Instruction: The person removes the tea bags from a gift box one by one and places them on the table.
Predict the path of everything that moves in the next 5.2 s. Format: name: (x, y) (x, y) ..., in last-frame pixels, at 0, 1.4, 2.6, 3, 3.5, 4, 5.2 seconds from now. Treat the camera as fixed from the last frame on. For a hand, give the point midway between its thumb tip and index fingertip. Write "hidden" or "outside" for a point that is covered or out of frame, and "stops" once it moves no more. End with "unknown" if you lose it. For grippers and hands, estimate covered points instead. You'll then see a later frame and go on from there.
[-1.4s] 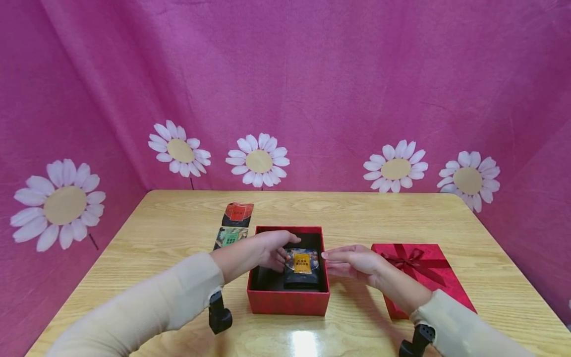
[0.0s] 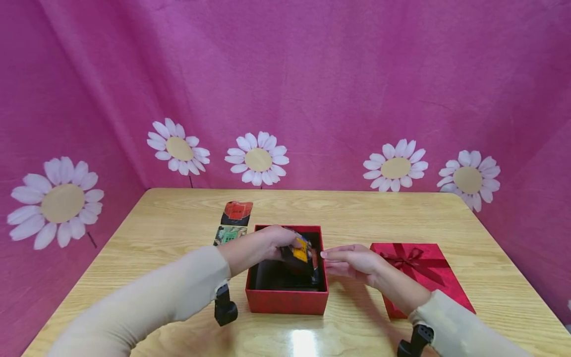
tea bag with yellow label: (298, 255) (260, 232) (227, 232) (223, 249) (222, 271) (221, 274) (222, 279)
left hand: (302, 240) (258, 223) (224, 225) (220, 241) (222, 262) (219, 266) (278, 225)

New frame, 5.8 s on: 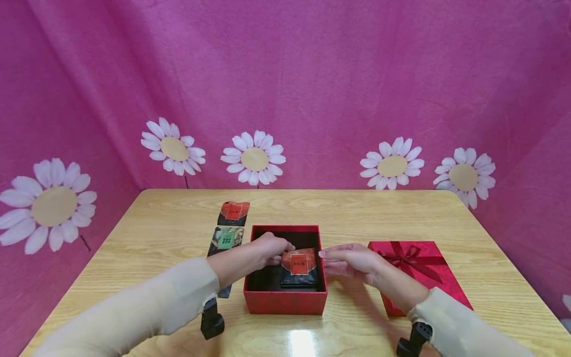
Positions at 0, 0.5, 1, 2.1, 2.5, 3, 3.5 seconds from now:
tea bag with red-orange label: (299, 267) (299, 265) (304, 260) (285, 247) (278, 243) (268, 244) (257, 237)
left hand: (294, 245) (294, 245) (306, 246) (282, 234) (272, 229) (262, 227) (252, 221)

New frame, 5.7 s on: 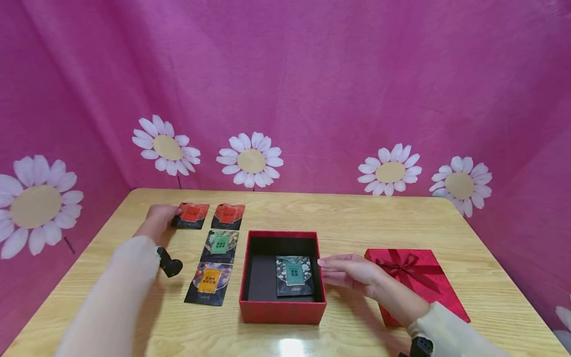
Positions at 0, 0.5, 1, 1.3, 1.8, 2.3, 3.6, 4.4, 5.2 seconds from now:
tea bag with teal label: (294, 276) (294, 276) (294, 276) (294, 276) (294, 276) (294, 276) (298, 273) (300, 263) (286, 246)
left hand: (186, 210) (185, 211) (205, 202) (227, 203) (258, 209) (281, 223) (294, 250) (302, 257) (281, 235)

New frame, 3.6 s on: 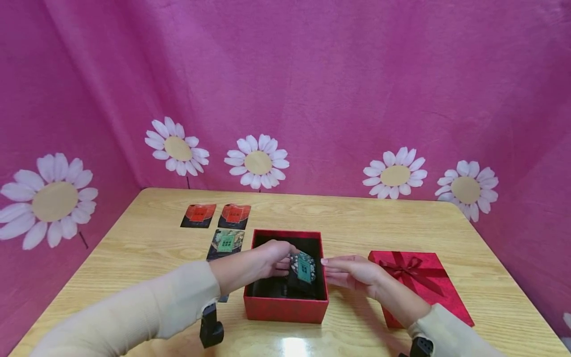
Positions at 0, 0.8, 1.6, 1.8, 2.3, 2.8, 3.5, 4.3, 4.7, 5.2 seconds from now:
tea bag with teal label: (302, 272) (304, 262) (291, 244) (281, 241) (248, 228) (213, 217) (190, 231) (190, 243) stops
left hand: (299, 249) (306, 256) (286, 234) (277, 231) (246, 221) (217, 215) (188, 230) (187, 243) stops

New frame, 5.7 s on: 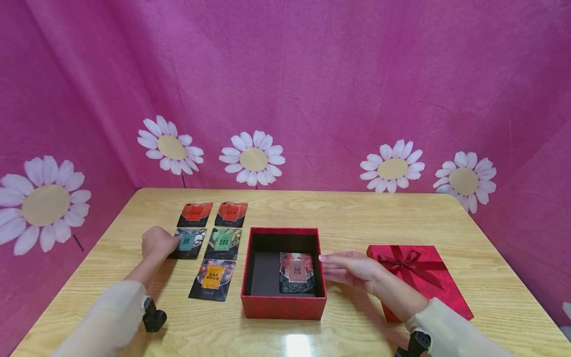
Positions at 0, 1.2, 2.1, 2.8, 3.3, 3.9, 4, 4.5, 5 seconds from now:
tea bag with pink label: (297, 273) (297, 273) (297, 273) (304, 262) (304, 263) (299, 254) (297, 251) (275, 248) (232, 251)
left hand: (184, 238) (269, 215) (297, 256) (307, 246) (309, 253) (298, 243) (297, 241) (275, 231) (234, 231)

